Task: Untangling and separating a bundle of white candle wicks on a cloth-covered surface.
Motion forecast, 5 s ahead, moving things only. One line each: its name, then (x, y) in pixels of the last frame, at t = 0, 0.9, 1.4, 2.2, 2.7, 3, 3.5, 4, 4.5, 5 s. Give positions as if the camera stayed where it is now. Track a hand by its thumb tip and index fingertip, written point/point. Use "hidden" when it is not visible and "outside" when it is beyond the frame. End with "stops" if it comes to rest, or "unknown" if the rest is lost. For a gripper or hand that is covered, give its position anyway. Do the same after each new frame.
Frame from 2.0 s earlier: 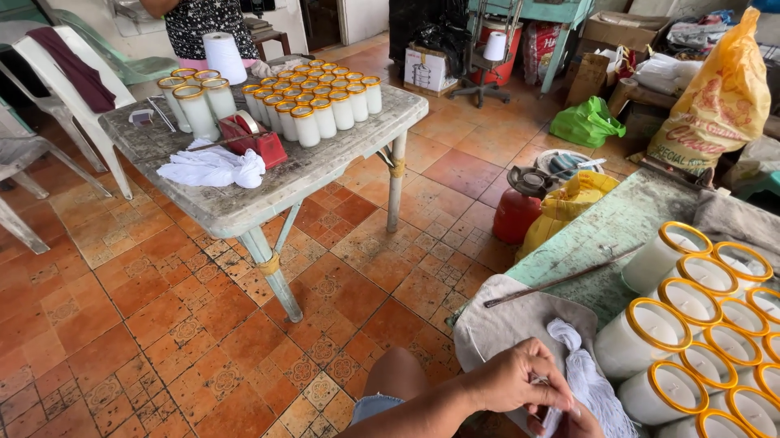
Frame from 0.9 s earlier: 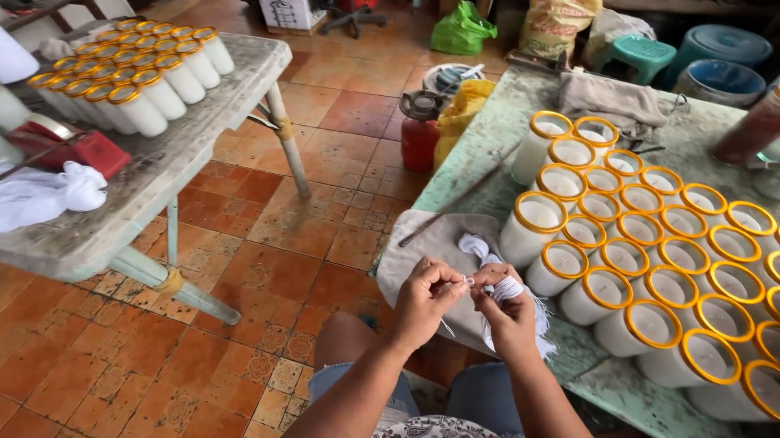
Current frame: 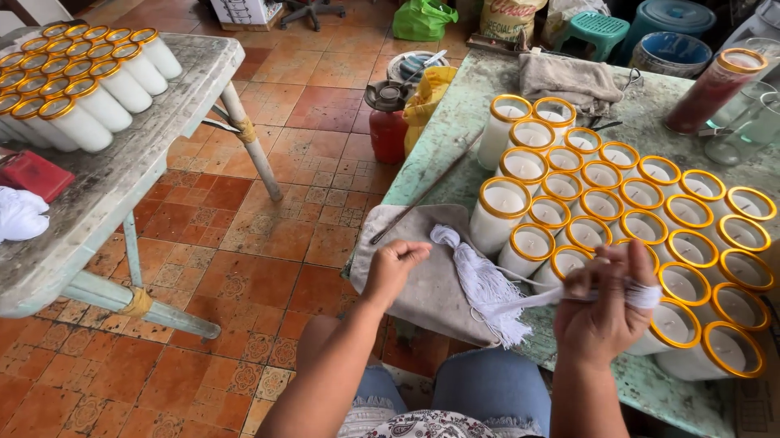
knotted bundle of white wicks: (480, 280) (500, 272) (496, 276) (488, 271) (470, 263) (466, 254) stops
looped bunch of white wicks: (597, 294) (480, 257) (479, 257) (480, 254) (476, 263) (482, 263) (486, 299) (487, 300) (488, 282) (487, 273)
single white wick: hidden hidden hidden (412, 221) (318, 236) (424, 255) (435, 259) (445, 260) (431, 258) (412, 242)
left hand: (431, 250)/(431, 247) (437, 245)/(431, 244) (437, 243)/(434, 241) (369, 203)/(367, 208) (397, 216)/(391, 220) (449, 234)/(440, 236) (361, 250)/(371, 236) (402, 254)/(403, 252) (388, 239)/(389, 238) (359, 230)/(357, 233)
right hand: (614, 265)/(639, 245) (457, 256)/(474, 224) (457, 257)/(471, 225) (464, 251)/(471, 227) (448, 265)/(447, 246) (457, 258)/(454, 261) (517, 266)/(514, 266) (519, 270)/(516, 266) (497, 270)/(493, 265) (481, 265)/(479, 262)

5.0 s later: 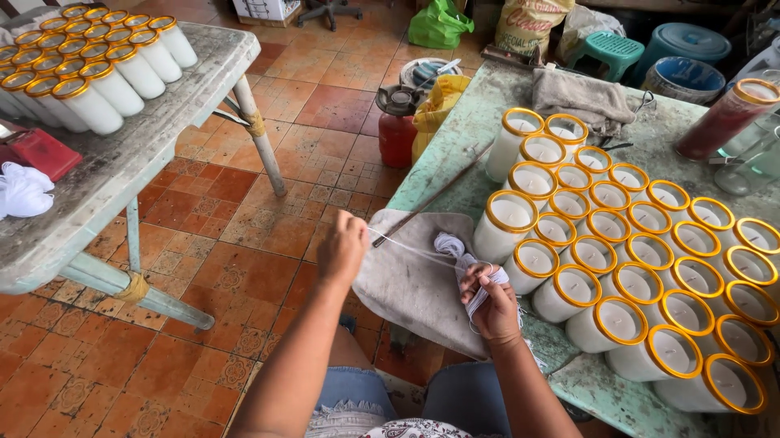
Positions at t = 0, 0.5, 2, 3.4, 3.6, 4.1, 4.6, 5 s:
knotted bundle of white wicks: (467, 264) (467, 264) (467, 264) (467, 264) (467, 264) (467, 264) (467, 264) (489, 278)
looped bunch of white wicks: (487, 286) (480, 281) (468, 311) (486, 278) (485, 278) (479, 297) (611, 330) (491, 282)
single white wick: (414, 249) (405, 277) hidden (435, 281) (437, 279) (463, 275) hidden hidden
left hand: (362, 233)/(360, 237) (359, 246)/(359, 245) (479, 280)/(478, 276) (460, 268)/(458, 273) (456, 272)/(453, 272) (460, 271)/(462, 270) (445, 263)/(445, 259) (458, 255)/(455, 251)
right hand: (483, 278)/(480, 275) (452, 274)/(452, 277) (471, 276)/(457, 262) (469, 275)/(460, 269) (465, 271)/(463, 277) (488, 278)/(482, 285) (636, 305)/(654, 290) (465, 278)/(460, 281)

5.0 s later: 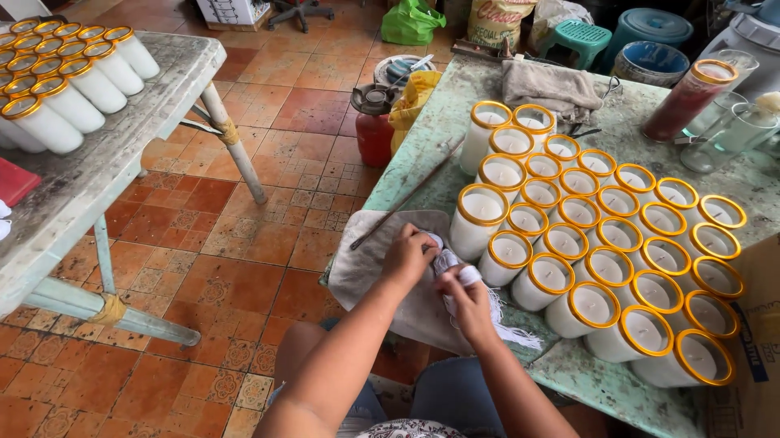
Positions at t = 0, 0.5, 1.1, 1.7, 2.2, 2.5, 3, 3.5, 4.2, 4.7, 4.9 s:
knotted bundle of white wicks: (461, 274) (463, 275) (445, 274) stops
looped bunch of white wicks: (469, 276) (457, 265) (472, 285) (478, 334) (481, 334) (485, 332) (523, 309) (454, 304) (459, 295) (466, 288) (473, 290)
single white wick: hidden (294, 220) (427, 264) (426, 285) (421, 268) (420, 276) (417, 269) (369, 294) hidden hidden hidden
left hand: (437, 251)/(434, 247) (193, 184)/(199, 185) (401, 230)/(395, 232) (391, 257)/(392, 254) (382, 248)/(378, 250) (368, 259)/(367, 262) (346, 249)/(343, 250) (435, 288)/(451, 279) (428, 302)/(426, 296) (422, 298)/(419, 288) (421, 293)/(415, 287)
right hand: (442, 274)/(438, 277) (432, 273)/(435, 261) (450, 279)/(446, 280) (503, 294)/(498, 290) (507, 294)/(503, 291) (493, 299)/(487, 296) (498, 301)/(498, 300) (430, 299)/(436, 297) (445, 292)/(433, 299) (444, 286)/(440, 289) (447, 287)/(444, 292)

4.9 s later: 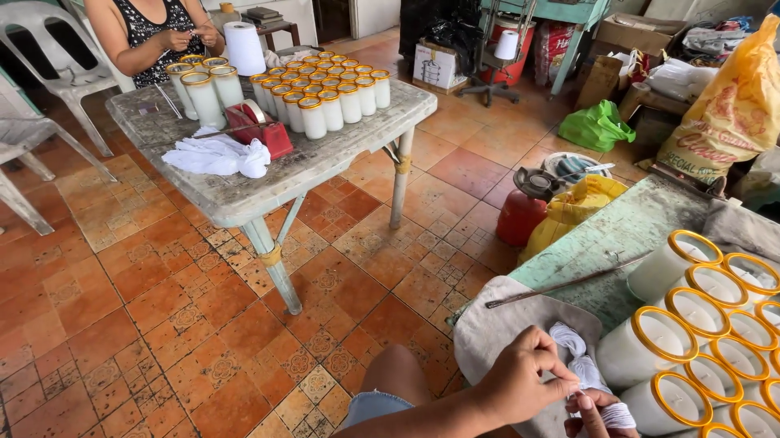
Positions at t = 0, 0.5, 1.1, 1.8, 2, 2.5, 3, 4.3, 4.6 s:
knotted bundle of white wicks: (585, 370) (585, 370) (585, 370) (585, 370) (585, 370) (585, 370) (615, 400) (614, 391) (614, 391)
looped bunch of white wicks: (615, 416) (621, 417) (623, 421) (591, 428) outside (677, 430) (595, 392) (596, 372) (598, 374)
left hand: (577, 384)/(571, 375) (583, 409)/(582, 399) (580, 401)/(571, 396) (590, 412)/(588, 401) (586, 431)/(595, 413) (543, 336)/(549, 332) (559, 339)/(557, 335) (564, 327)/(560, 325) (569, 341)/(563, 340)
right hand: (584, 396)/(577, 399) (591, 396)/(583, 395) (582, 393)/(571, 405) (589, 400)/(613, 373) outside/(719, 420) (639, 409)/(633, 394) (570, 392)/(567, 374) (566, 355)/(561, 346) (566, 355)/(560, 356)

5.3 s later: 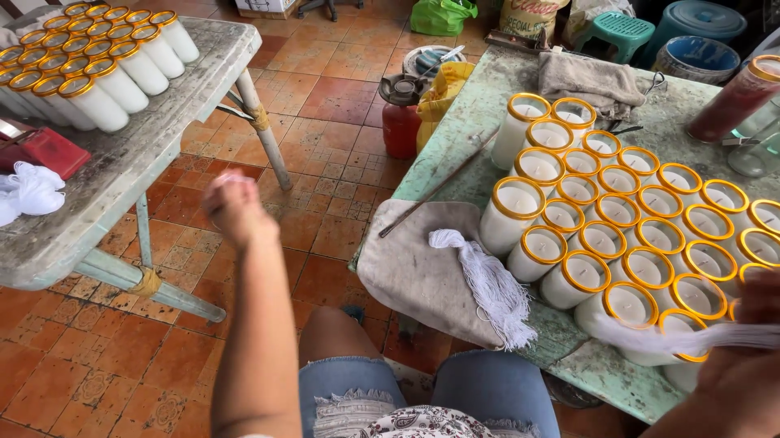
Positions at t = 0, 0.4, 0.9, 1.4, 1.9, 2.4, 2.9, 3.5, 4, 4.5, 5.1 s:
looped bunch of white wicks: (538, 286) (580, 305) (506, 285) (484, 297) (506, 288) (539, 284) (510, 342) (522, 334) (528, 302) (580, 285) (541, 281)
single white wick: (549, 291) (628, 323) (466, 296) (463, 295) (461, 294) (467, 280) (448, 284) (463, 286) (446, 275) (460, 261) hidden
left hand: (234, 180)/(235, 178) (472, 223)/(474, 224) (472, 311)/(485, 283) (445, 289)/(465, 269) (458, 305)/(466, 295) (424, 270)/(429, 277) (391, 243)/(394, 244) (413, 252)/(411, 253) (395, 252)/(393, 254) (373, 242)/(370, 243) (435, 259)/(438, 250)

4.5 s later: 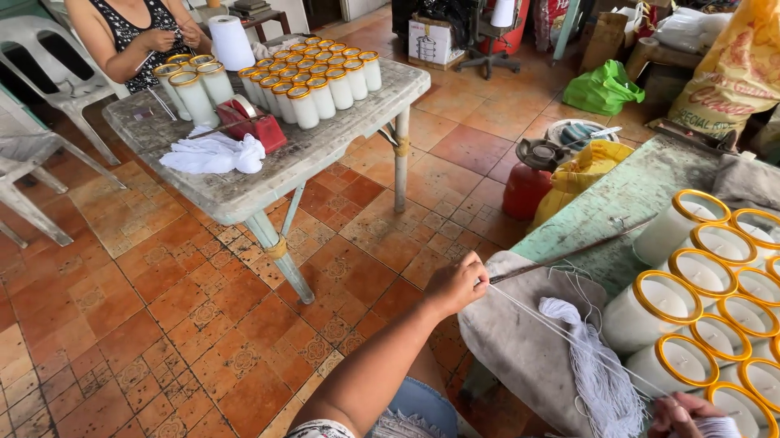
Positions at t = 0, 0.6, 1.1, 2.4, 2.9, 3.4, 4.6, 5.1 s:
looped bunch of white wicks: (715, 427) (662, 398) (639, 403) (623, 391) (622, 382) (590, 385) (599, 371) (601, 378)
single white wick: (567, 337) hidden hidden (577, 368) (582, 356) (586, 361) hidden hidden
left hand: (483, 284)/(480, 283) (548, 320)/(552, 314) (584, 370)/(589, 359) (573, 366)/(570, 364) (574, 354)/(570, 356) (577, 354)/(577, 353) (577, 344)/(576, 340) (567, 378)/(578, 368)
right hand: (668, 403)/(672, 395) (633, 355)/(620, 356) (589, 375)/(629, 341) (585, 371)/(585, 372) (583, 367)/(582, 361) (616, 372)/(605, 369) (563, 359)/(570, 334) (571, 371)/(564, 372)

